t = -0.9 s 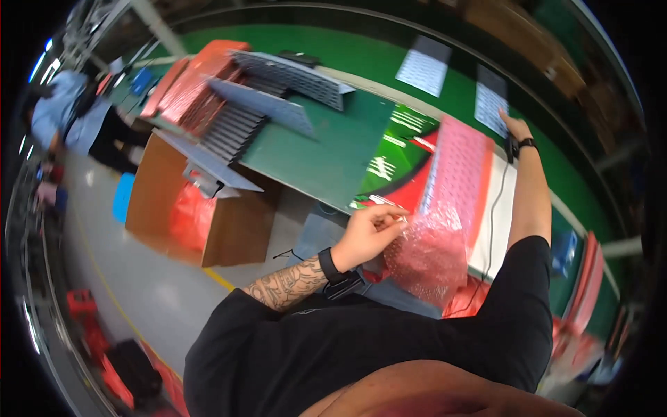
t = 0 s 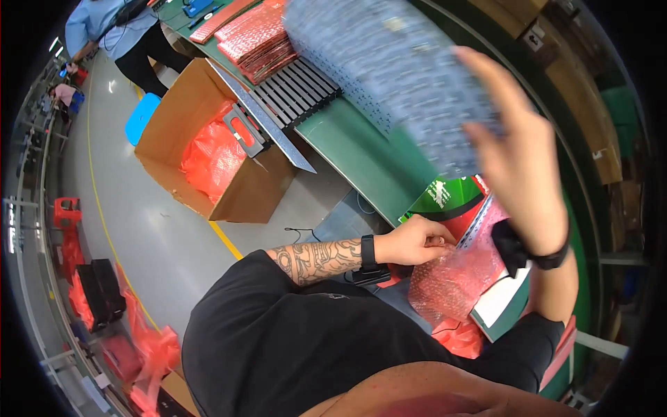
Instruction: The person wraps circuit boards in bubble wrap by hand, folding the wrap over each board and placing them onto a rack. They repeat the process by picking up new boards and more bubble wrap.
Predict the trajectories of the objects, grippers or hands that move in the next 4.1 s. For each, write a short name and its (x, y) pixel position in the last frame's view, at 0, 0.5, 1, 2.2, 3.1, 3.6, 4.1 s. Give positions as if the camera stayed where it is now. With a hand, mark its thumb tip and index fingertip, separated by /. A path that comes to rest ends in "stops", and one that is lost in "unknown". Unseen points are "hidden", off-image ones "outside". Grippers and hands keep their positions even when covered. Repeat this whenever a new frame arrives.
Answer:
blue-grey perforated circuit board: (391, 78) (298, 81) (293, 73) stops
blue-grey perforated circuit board: (524, 135) (524, 135) (524, 135) (462, 84) (263, 90) (270, 91) (278, 95)
left hand: (443, 253)/(452, 242) (440, 254)/(450, 246) (438, 251)/(447, 242) (442, 252)/(450, 242) (445, 257)/(459, 238) (443, 253)/(459, 230) (447, 244)/(463, 222)
right hand: (485, 126)/(471, 60) (364, 130)/(334, 79) (498, 94)/(500, 88) (528, 139)/(532, 65) (331, 131)/(301, 85) (339, 150)/(312, 102) (321, 121)/(315, 101)

